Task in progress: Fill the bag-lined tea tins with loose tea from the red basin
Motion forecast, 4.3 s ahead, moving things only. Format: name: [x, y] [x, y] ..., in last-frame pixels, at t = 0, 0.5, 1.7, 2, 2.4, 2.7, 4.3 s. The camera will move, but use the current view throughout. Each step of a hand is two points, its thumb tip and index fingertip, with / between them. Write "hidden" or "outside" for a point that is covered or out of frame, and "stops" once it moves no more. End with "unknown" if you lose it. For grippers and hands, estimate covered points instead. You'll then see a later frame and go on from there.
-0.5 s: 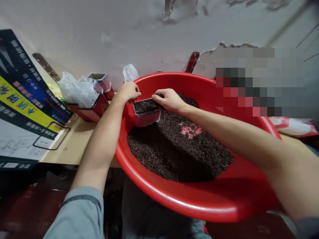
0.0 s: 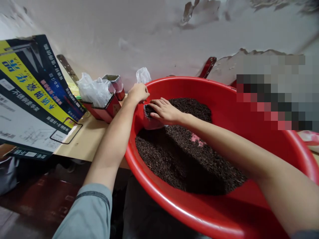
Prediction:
red tea tin: [154, 119] [157, 118] [155, 117] [155, 117] [155, 118] [155, 116] [161, 122]
clear plastic liner bag: [153, 118] [157, 118] [157, 116] [156, 116] [156, 110] [154, 105] [159, 102]
left hand: [148, 95]/[148, 98] [165, 91]/[160, 95] [152, 84]/[156, 81] [146, 97]/[151, 113] [151, 102]/[149, 108] [145, 103]/[148, 94] [142, 105]/[141, 102]
right hand: [150, 114]/[147, 105] [164, 103]/[159, 95] [166, 117]/[169, 115] [165, 119]/[167, 116] [165, 107]/[166, 106] unknown

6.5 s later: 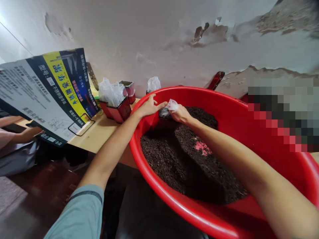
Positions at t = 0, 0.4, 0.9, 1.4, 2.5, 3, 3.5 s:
red tea tin: [166, 121] [186, 114] [189, 137] [197, 144] [199, 154] [181, 150] [171, 158]
clear plastic liner bag: [169, 108] [210, 86] [197, 112] [196, 118] [195, 130] [190, 138] [178, 149]
left hand: [165, 103]/[157, 93] [159, 91]/[157, 90] [184, 125]/[179, 104] unknown
right hand: [169, 108]/[168, 110] [201, 88]/[205, 93] [196, 117]/[193, 119] [199, 122]/[200, 127] [195, 123]/[200, 129] [190, 132]/[198, 136] [196, 169]/[181, 157]

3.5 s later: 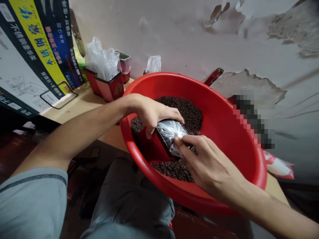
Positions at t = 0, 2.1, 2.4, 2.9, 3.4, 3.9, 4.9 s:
red tea tin: [162, 143] [162, 133] [167, 134] [174, 140] [176, 139] [170, 134] [172, 135]
black tin lid with gold print: hidden [114, 111] [155, 94] [173, 115] [174, 117] [170, 117] [170, 125]
clear plastic liner bag: [173, 134] [171, 119] [175, 120] hidden hidden hidden hidden
left hand: [152, 137]/[184, 128] [119, 115]/[112, 103] [157, 119]/[157, 75] [186, 129]/[181, 106] [195, 130]/[175, 108] [176, 106]/[172, 105] [164, 135]/[185, 113]
right hand: [187, 154]/[175, 142] [185, 132]/[184, 132] [188, 128]/[187, 129] [187, 135]/[188, 131] [182, 134]/[186, 110] [186, 128]/[181, 109] [178, 138]/[187, 110]

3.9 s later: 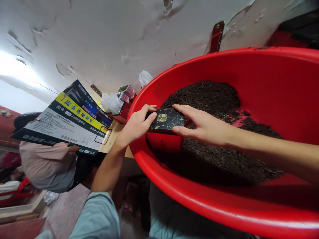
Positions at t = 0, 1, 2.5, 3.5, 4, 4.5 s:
red tea tin: [164, 138] [165, 139] [165, 138] [171, 128] [191, 118] [211, 71]
black tin lid with gold print: [166, 120] [168, 124] [170, 123] [156, 125] [153, 140] [151, 103]
left hand: [155, 113]/[157, 111] [159, 142]/[170, 113] [166, 124]/[173, 113] [159, 113]/[166, 93] unknown
right hand: [171, 128]/[168, 110] [176, 139]/[171, 109] [171, 137]/[178, 104] [172, 144]/[168, 113] [191, 136]/[183, 113] [198, 108]/[188, 92]

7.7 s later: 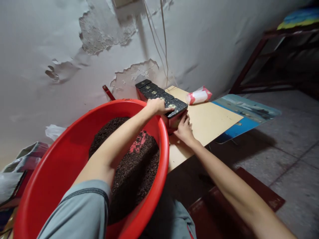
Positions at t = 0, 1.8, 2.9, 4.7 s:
red tea tin: hidden hidden [62, 173] [80, 162]
clear plastic liner bag: hidden hidden [57, 156] [76, 155]
right hand: [170, 129]/[184, 112] [43, 172]/[44, 161] [39, 148]/[44, 142] [86, 149]/[79, 148]

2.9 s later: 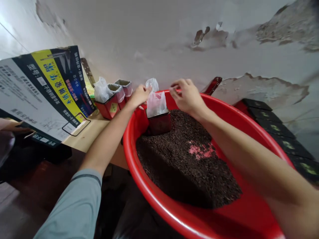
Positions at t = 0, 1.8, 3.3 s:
clear plastic liner bag: [157, 104] [162, 113] [160, 118]
left hand: [152, 89]/[148, 92] [153, 123]/[153, 113] [98, 152]/[100, 147]
right hand: [169, 92]/[169, 89] [172, 116]/[164, 109] [247, 187]/[259, 195]

